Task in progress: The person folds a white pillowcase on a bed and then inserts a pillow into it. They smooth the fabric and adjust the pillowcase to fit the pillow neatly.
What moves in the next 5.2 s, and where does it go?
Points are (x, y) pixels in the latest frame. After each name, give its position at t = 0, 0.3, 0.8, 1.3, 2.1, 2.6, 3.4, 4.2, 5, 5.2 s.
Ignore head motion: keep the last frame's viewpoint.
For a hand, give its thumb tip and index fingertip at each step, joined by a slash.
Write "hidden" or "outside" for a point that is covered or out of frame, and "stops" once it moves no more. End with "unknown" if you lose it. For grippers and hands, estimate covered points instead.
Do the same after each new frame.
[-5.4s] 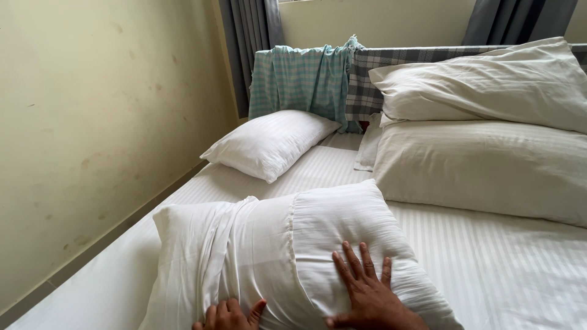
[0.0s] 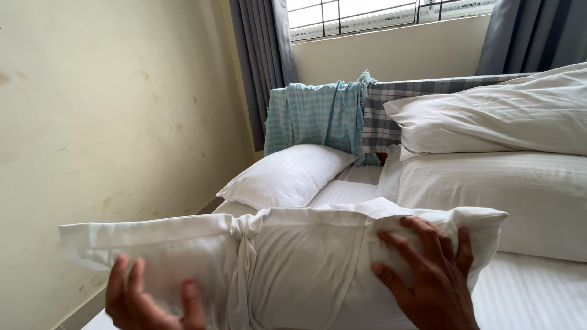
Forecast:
white pillowcase: (229, 270) (231, 276) (225, 284) (236, 288) (224, 300) (207, 298) (207, 304) (266, 303) (271, 308) (271, 310)
white striped pillow insert: (358, 266) (358, 273) (341, 275) (347, 282) (349, 285) (341, 283) (344, 285) (347, 302) (353, 307) (356, 308)
right hand: (374, 266)/(384, 233) (368, 271)/(379, 227) (369, 269)/(378, 232) (364, 272)/(382, 227) (365, 273)/(386, 226) (370, 269)/(391, 225) (411, 277)/(406, 253) outside outside/(355, 305) outside/(361, 308)

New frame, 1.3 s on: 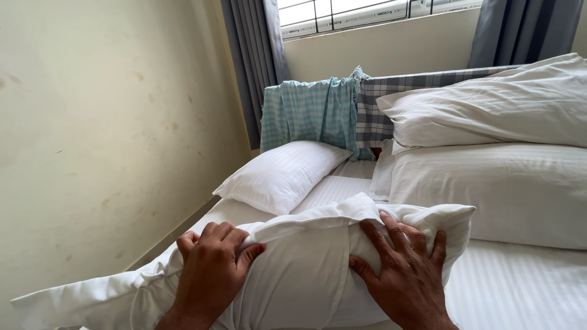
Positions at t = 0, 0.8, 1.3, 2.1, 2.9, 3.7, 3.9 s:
white pillowcase: (229, 280) (218, 291) (203, 290) (203, 296) (263, 297) (268, 302) (269, 303)
white striped pillow insert: (335, 270) (338, 273) (330, 272) (334, 274) (339, 292) (346, 297) (348, 298)
left hand: (258, 243)/(242, 232) (287, 235)/(272, 226) (232, 250)/(213, 251) (221, 279)/(223, 263) outside outside outside
right hand: (351, 261)/(367, 218) (353, 262)/(372, 217) (358, 258)/(377, 216) (396, 264)/(391, 242) (378, 316)/(389, 320) outside/(347, 294) outside/(354, 298)

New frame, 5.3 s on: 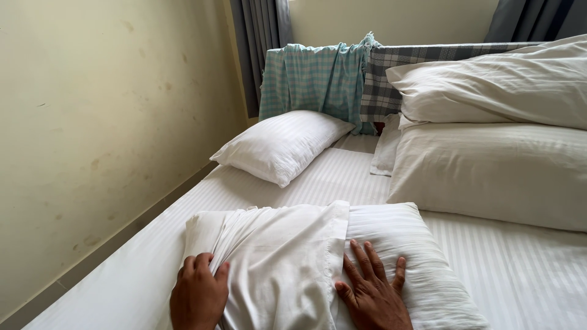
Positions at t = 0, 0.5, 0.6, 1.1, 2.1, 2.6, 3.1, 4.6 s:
white pillowcase: (261, 273) (262, 270) (264, 271) (265, 263) (267, 264) (270, 255) (262, 259) (252, 271)
white striped pillow insert: (344, 273) (347, 269) (350, 269) (349, 259) (349, 259) hidden hidden (346, 269)
left hand: (226, 264)/(208, 259) (219, 241)/(207, 250) (231, 232)/(216, 230) (235, 218)/(228, 221) (256, 211)/(246, 207) (255, 202)/(242, 203) (264, 195)/(250, 198) (255, 269)/(232, 281)
right hand: (339, 283)/(348, 254) (339, 279)/(344, 250) (339, 268)/(344, 263) (339, 276)/(336, 251) (343, 277)/(341, 257) unknown

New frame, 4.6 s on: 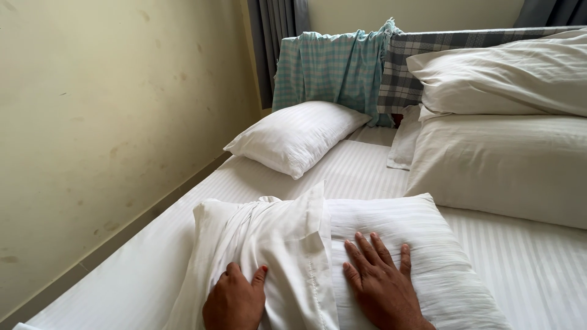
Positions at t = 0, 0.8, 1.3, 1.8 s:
left hand: (260, 264)/(236, 274) (263, 301)/(243, 302) unknown
right hand: (348, 268)/(349, 240) (356, 268)/(359, 239) (378, 251)/(402, 225) (370, 253)/(386, 226)

